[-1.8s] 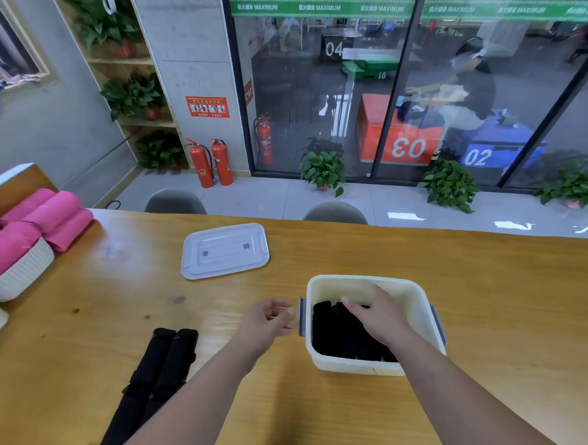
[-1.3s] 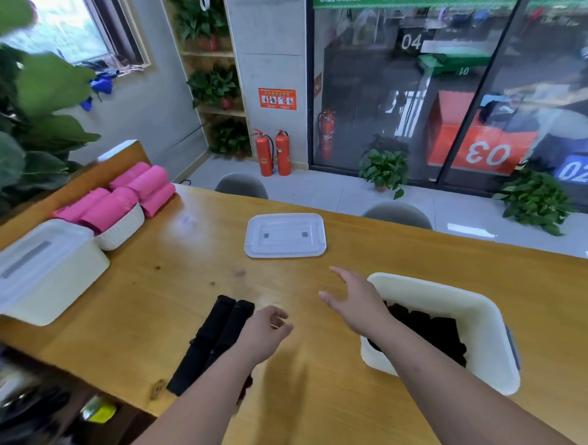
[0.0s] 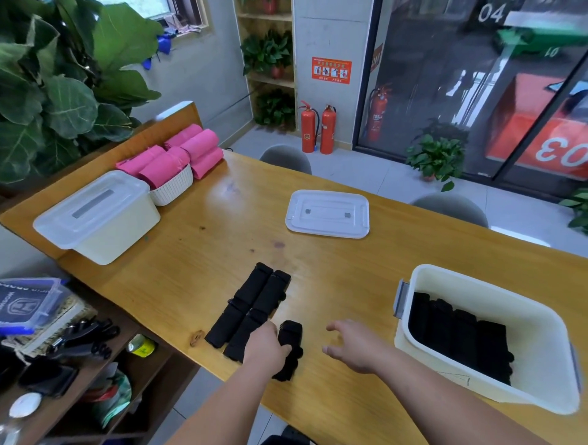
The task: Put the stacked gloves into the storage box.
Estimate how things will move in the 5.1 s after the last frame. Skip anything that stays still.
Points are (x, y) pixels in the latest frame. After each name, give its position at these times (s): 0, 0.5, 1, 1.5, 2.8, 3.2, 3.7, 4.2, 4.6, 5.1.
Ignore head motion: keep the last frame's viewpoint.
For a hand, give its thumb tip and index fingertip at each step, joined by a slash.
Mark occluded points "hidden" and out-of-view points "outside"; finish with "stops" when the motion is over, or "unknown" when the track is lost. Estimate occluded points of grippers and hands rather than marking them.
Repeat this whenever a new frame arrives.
folded black gloves: (289, 349) (300, 337) (342, 279) (411, 275) (420, 316) stops
folded black gloves: (272, 293) (272, 293) (272, 293) (272, 293) (272, 293) (272, 293) (272, 293) (277, 289) (300, 294) (309, 298)
left hand: (288, 343)/(274, 331) (304, 333)/(291, 322) (342, 276)/(333, 265) (407, 270)/(397, 260) (393, 304)/(377, 291) (379, 297)/(365, 284) (326, 291)/(313, 279) (284, 296)/(267, 279) (304, 305)/(291, 289) (302, 300)/(297, 288)
right hand: (323, 345)/(327, 323) (325, 334)/(330, 312) (349, 268)/(350, 265) (419, 271)/(413, 266) (421, 312)/(435, 307) (420, 273)/(430, 267) (342, 277)/(352, 265) (314, 295)/(323, 282) (320, 296)/(327, 288) (338, 300)/(343, 293)

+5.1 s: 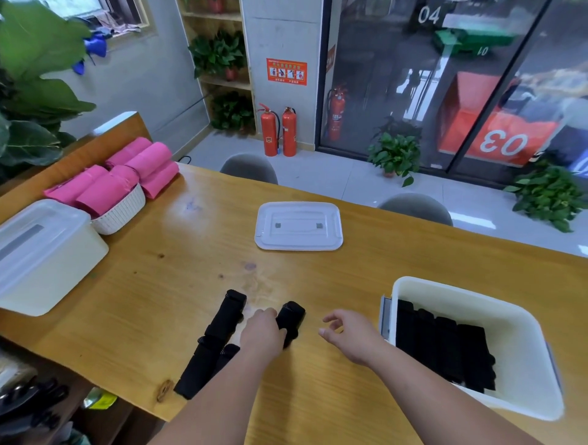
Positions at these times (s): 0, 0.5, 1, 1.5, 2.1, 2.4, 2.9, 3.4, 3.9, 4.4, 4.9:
folded black gloves: (288, 323) (295, 332) (348, 304) (433, 317) (436, 340) stops
folded black gloves: (226, 357) (226, 357) (226, 357) (226, 357) (226, 357) (226, 357) (226, 357) (232, 364) (237, 370) (269, 380) (280, 372)
left hand: (281, 327)/(274, 314) (297, 333)/(288, 328) (346, 309)/(342, 293) (411, 317)/(398, 300) (390, 321)/(381, 306) (372, 323)/(365, 310) (348, 325)/(341, 312) (277, 344)/(267, 331) (235, 379)/(231, 358) (266, 377)/(255, 356) (282, 365)/(270, 350)
right hand: (319, 327)/(324, 316) (321, 323)/(323, 312) (355, 293)/(356, 283) (440, 309)/(430, 300) (438, 333)/(438, 324) (427, 335)/(435, 326) (409, 296)/(418, 283) (313, 313)/(318, 297) (287, 346)/(292, 332) (308, 344)/(311, 331) (316, 334)/(318, 323)

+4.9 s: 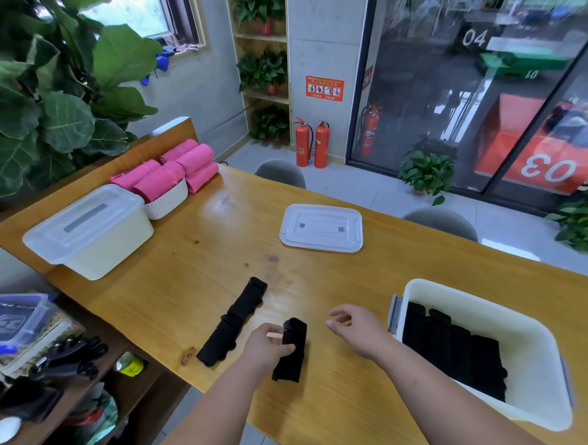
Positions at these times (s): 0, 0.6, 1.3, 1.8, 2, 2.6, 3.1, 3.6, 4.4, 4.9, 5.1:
folded black gloves: (291, 350) (366, 295) (507, 353) (464, 351) (464, 353) (465, 346) stops
folded black gloves: (246, 300) (246, 300) (246, 300) (246, 300) (246, 300) (246, 300) (246, 300) (264, 299) (293, 313) (355, 291) (384, 293)
left hand: (294, 346)/(284, 332) (367, 294)/(357, 279) (408, 307)/(400, 296) (371, 312)/(367, 303) (367, 314)/(360, 306) (331, 311)/(326, 303) (272, 303)/(265, 296) (257, 301)/(254, 290) (295, 314)/(287, 303) (353, 296)/(351, 281) (384, 298)/(383, 282)
right hand: (327, 319)/(330, 312) (370, 290)/(367, 282) (502, 338)/(501, 337) (467, 342)/(476, 335) (464, 345)/(478, 340) (391, 279)/(400, 268) (309, 300)/(319, 284) (312, 308)/(320, 297) (328, 306)/(334, 298) (368, 279)/(371, 275) (391, 288)/(389, 281)

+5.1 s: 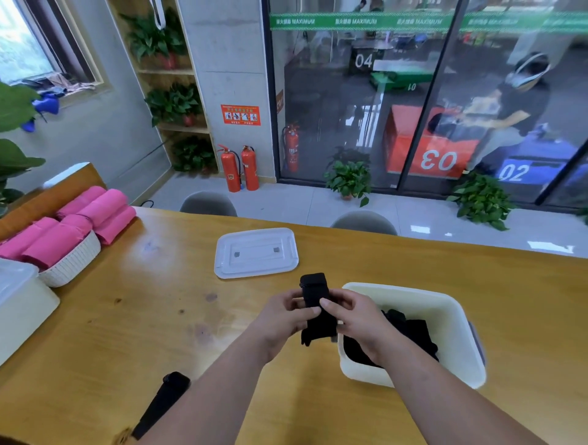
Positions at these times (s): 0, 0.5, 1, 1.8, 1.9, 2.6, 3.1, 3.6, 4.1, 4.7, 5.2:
folded black gloves: (317, 308) (406, 326) (422, 342) (422, 343) (424, 338) stops
folded black gloves: (161, 404) (161, 404) (161, 404) (161, 404) (161, 404) (161, 404) (169, 397) (222, 396) (239, 396) (293, 330) (360, 315)
left hand: (318, 313)/(316, 296) (361, 322)/(354, 306) (353, 325)/(347, 309) (331, 328)/(326, 314) (325, 329)/(320, 316) (241, 367)/(233, 356) (190, 409)/(175, 382) (210, 398)/(208, 383) (234, 401)/(229, 398) (292, 325)/(291, 318) (340, 311)/(330, 302)
right hand: (323, 300)/(321, 294) (411, 315)/(410, 309) (426, 334)/(431, 332) (407, 324)/(426, 342) (402, 313)/(427, 314) (277, 334)/(287, 305) (250, 381)/(258, 347) (260, 397)/(264, 364) (274, 387)/(278, 355) (301, 325)/(296, 321) (365, 308)/(358, 306)

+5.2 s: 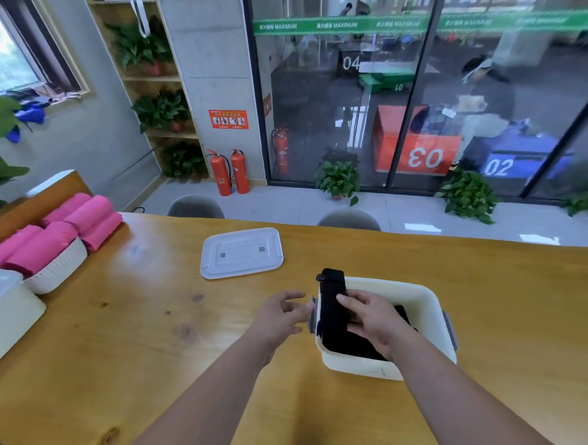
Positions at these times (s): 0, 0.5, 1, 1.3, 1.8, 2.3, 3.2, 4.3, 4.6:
folded black gloves: (333, 306) (346, 318) (335, 323) stops
translucent white box lid: (242, 252) (242, 252) (242, 252) (242, 252) (242, 252) (242, 252) (241, 251) (244, 244) (259, 225)
left hand: (314, 302)/(306, 295) (322, 328)/(303, 306) (319, 327)/(301, 308) (319, 328)/(300, 309) (294, 309)/(280, 301) (242, 290)/(230, 288) (212, 275)/(195, 265) (212, 253)/(192, 241) (221, 234)/(195, 215)
right hand: (339, 299)/(333, 298) (346, 313)/(349, 318) (336, 319)/(346, 305) (336, 321)/(345, 303) (316, 295)/(322, 277) (274, 277)/(282, 261) (261, 263)/(275, 250) (289, 228)/(291, 220) (311, 221)/(311, 200)

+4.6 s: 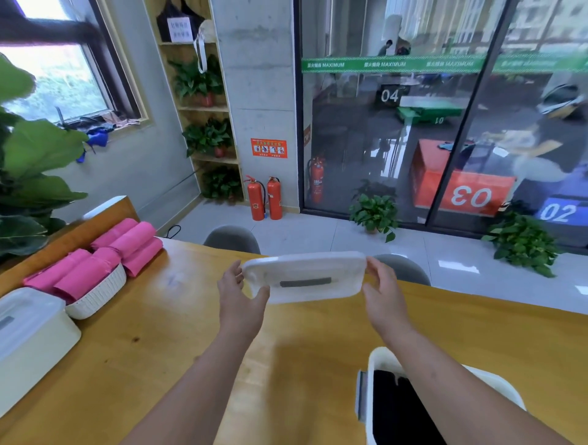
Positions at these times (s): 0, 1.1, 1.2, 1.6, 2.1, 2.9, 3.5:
translucent white box lid: (305, 278) (451, 406) (450, 411) (447, 419) (451, 420) (450, 421) (343, 363)
white storage box with gray latches: (441, 404) (441, 404) (441, 404) (441, 404) (441, 404) (430, 425) (339, 375)
left hand: (266, 287)/(240, 263) (383, 391)/(383, 348) (384, 397)/(383, 352) (382, 406)/(370, 363) (384, 408)/(368, 380) (382, 404)/(365, 374) (288, 359)/(288, 347)
right hand: (366, 283)/(366, 258) (529, 408)/(529, 379) (522, 418)/(526, 389) (519, 438)/(523, 408) (518, 441)/(533, 409) (523, 441)/(543, 426) (387, 381)/(414, 357)

